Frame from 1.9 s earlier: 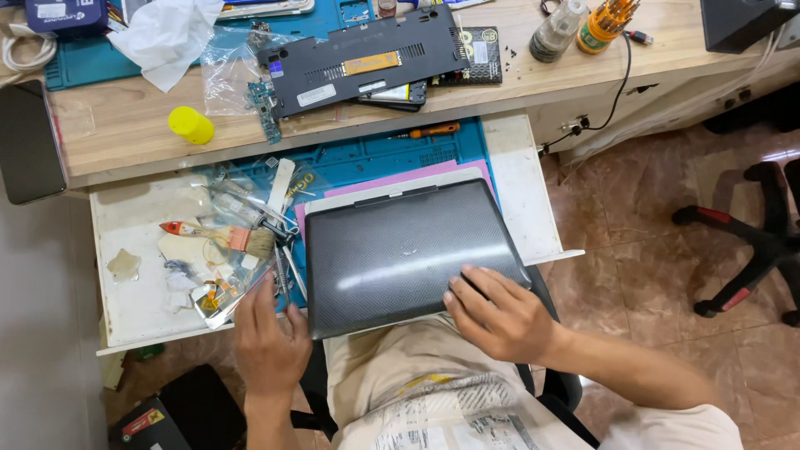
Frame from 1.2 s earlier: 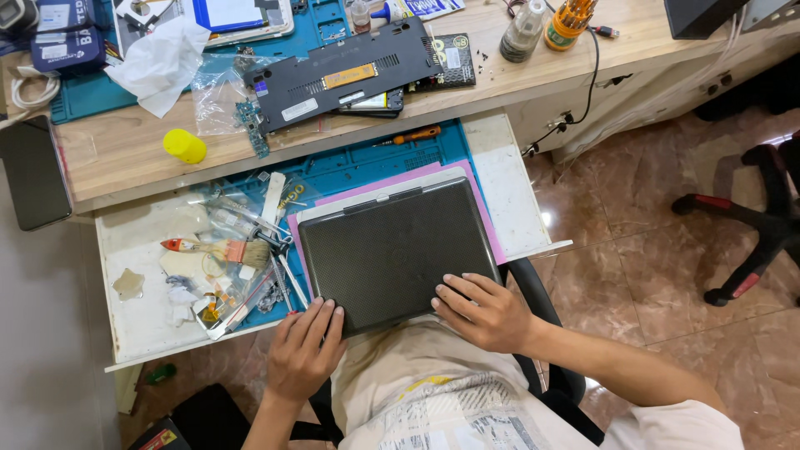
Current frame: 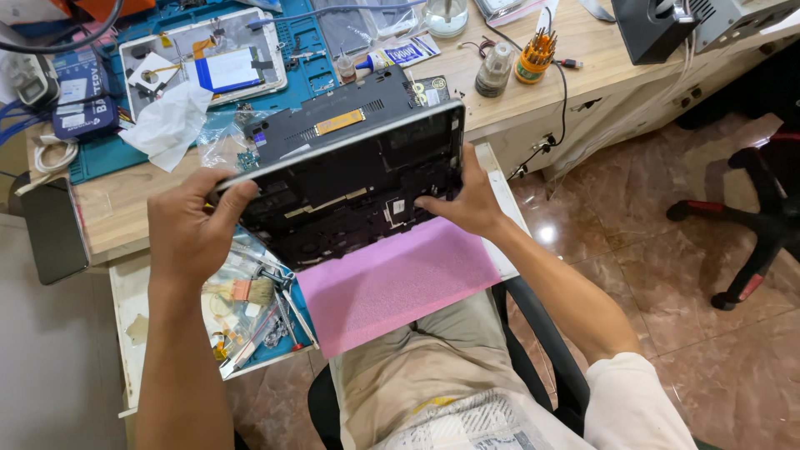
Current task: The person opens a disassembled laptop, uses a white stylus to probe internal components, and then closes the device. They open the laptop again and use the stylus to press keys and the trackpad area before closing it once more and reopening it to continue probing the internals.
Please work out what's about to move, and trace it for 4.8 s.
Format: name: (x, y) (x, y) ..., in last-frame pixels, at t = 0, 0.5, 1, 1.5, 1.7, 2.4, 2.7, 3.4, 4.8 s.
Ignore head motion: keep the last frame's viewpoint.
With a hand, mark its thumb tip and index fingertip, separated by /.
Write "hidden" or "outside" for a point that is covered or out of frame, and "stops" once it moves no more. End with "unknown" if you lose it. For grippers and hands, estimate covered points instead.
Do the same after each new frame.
laptop with bottom cover removed: (350, 188) (384, 251) (400, 257) (403, 258) (400, 258) (393, 254) stops
left hand: (250, 181)/(242, 181) (284, 215)/(287, 229) (310, 224)/(312, 233) (315, 220)/(316, 232) (314, 223)/(304, 227) (320, 222)/(308, 227) (327, 225)/(311, 223) (326, 229)/(308, 223) (325, 234)/(308, 224)
right hand: (421, 200)/(448, 146) (455, 244)/(467, 188) (488, 242)/(483, 207) (484, 242)/(484, 208) (481, 256)/(482, 219) (478, 254)/(481, 218) (478, 260)/(480, 219) (464, 283)/(460, 284) (447, 245)/(446, 247)

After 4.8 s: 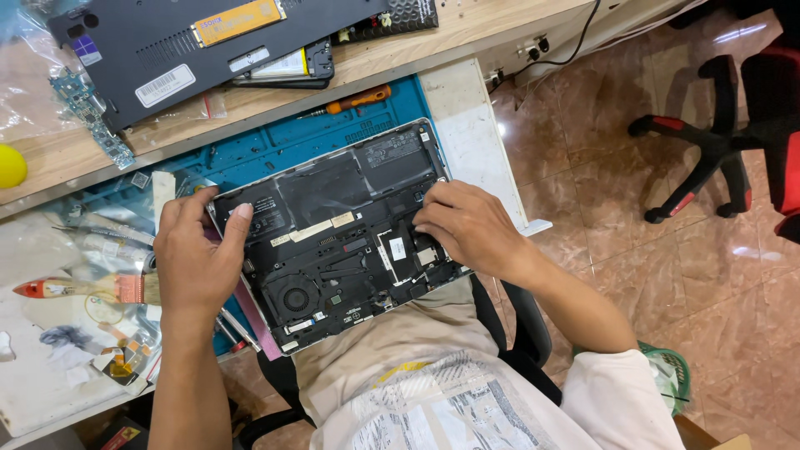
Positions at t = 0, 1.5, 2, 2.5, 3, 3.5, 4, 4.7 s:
laptop with bottom cover removed: (340, 235) (325, 236) (332, 241) (329, 242) (332, 255) (335, 258) (336, 246) (343, 235)
left hand: (242, 206)/(214, 188) (246, 217)/(208, 186) (231, 220)/(205, 192) (228, 219)/(205, 191) (187, 240)/(183, 196) (181, 253)/(181, 197) (201, 242)/(194, 204) (247, 240)/(211, 204)
right hand: (418, 221)/(417, 223) (443, 264)/(440, 254) (463, 254)/(473, 213) (459, 255)/(464, 213) (474, 239)/(475, 208) (475, 238)/(475, 210) (473, 244)/(470, 213) (469, 251)/(470, 215)

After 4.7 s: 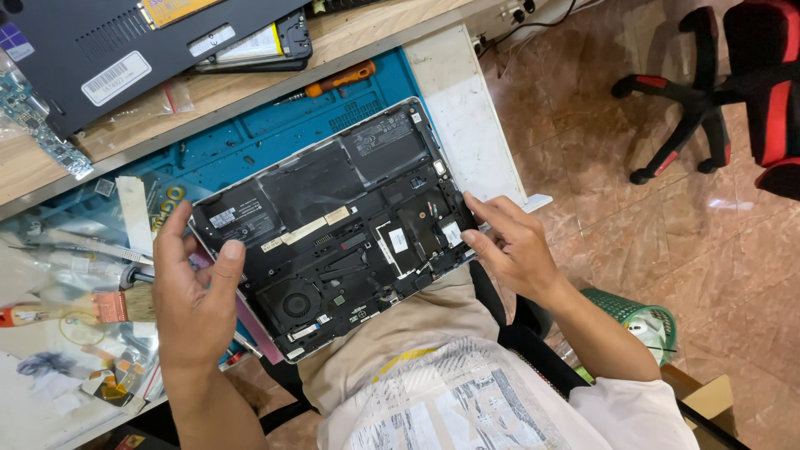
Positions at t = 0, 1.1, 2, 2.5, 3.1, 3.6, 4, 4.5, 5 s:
white stylus tool: (245, 344) (245, 344) (245, 344) (245, 344) (245, 344) (245, 344) (245, 344) (234, 330) (223, 316)
left hand: (231, 245)/(186, 207) (237, 241)/(190, 204) (240, 236)/(190, 203) (245, 235)/(192, 203) (247, 233)/(194, 200) (247, 234)/(195, 201) (244, 236)/(194, 204) (275, 245)/(207, 206) (227, 315)/(222, 340)
right hand: (468, 234)/(467, 197) (486, 219)/(469, 211) (482, 223)/(470, 209) (481, 222)/(469, 208) (480, 222)/(471, 209) (478, 233)/(479, 222) (474, 225)/(479, 230) (457, 223)/(461, 224) (466, 229)/(471, 225)

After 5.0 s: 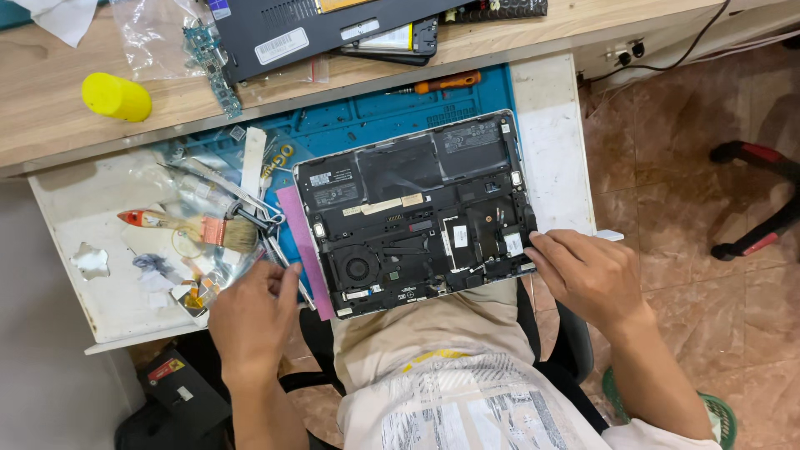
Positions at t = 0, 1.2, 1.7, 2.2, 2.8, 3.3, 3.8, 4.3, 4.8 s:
laptop with bottom cover removed: (412, 215) (428, 211) (428, 207) (423, 207) stops
white stylus tool: (290, 270) (577, 311) (586, 287) (579, 282) (585, 263) (595, 260) (597, 255) (606, 250) (608, 248)
left hand: (296, 268)/(285, 288) (504, 281)/(501, 269) (511, 253)/(521, 245) (515, 254)/(520, 248) (521, 244)/(519, 246) (521, 240)/(514, 243) (517, 242)/(509, 247) (488, 241)/(492, 237) (326, 260)/(312, 247)
right hand: (529, 244)/(535, 241) (557, 294)/(559, 285) (554, 272)/(552, 268) (552, 268)/(550, 265) (556, 259)/(553, 252) (566, 257)/(562, 248) (572, 252)/(569, 242) (578, 247)/(578, 240) (580, 247)/(578, 237)

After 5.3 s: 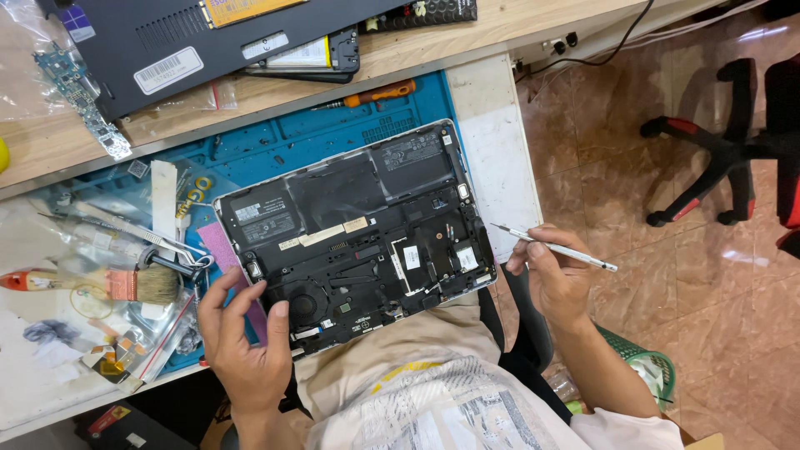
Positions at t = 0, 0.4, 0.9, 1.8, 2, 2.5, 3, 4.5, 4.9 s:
white stylus tool: (559, 249) (552, 250) (538, 255) (537, 253) (543, 252) (560, 242) (555, 245) (526, 257) (519, 262)
left hand: (277, 303)/(261, 285) (280, 298)/(270, 282) (276, 294)/(267, 282) (278, 294)/(269, 280) (277, 294)/(269, 280) (272, 296)/(264, 281) (276, 294)/(268, 281) (274, 278)/(256, 267) (280, 279)/(260, 264)
right hand: (535, 248)/(533, 235) (524, 245)/(524, 233) (517, 249)/(515, 236) (515, 246)/(510, 236) (518, 247)/(513, 235) (524, 234)/(523, 223) (522, 233)/(521, 223) (512, 233)/(509, 223) (505, 230)/(507, 221)

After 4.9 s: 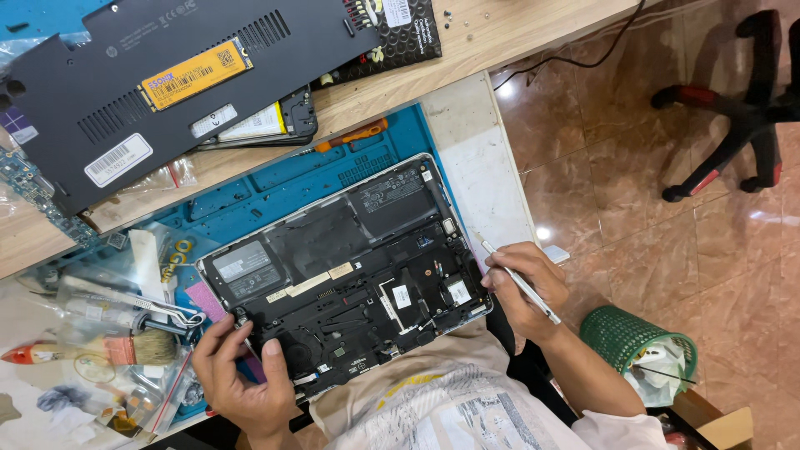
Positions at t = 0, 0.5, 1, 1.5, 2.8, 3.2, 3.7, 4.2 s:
white stylus tool: (519, 280) (519, 279) (516, 277) (515, 275) (240, 320) (240, 320) hidden hidden
left hand: (269, 341)/(249, 324) (270, 339)/(249, 323) (269, 338)/(249, 323) (267, 336)/(248, 320) (189, 425)/(148, 406) (252, 379)/(231, 371) (251, 385)/(230, 382) (279, 383)/(247, 336)
right hand: (495, 268)/(496, 259) (496, 266)/(495, 257) (494, 267)/(495, 257) (495, 266)/(493, 257) (301, 340)/(259, 321) (471, 241)/(461, 210) (457, 240)/(451, 209) (463, 236)/(461, 202)

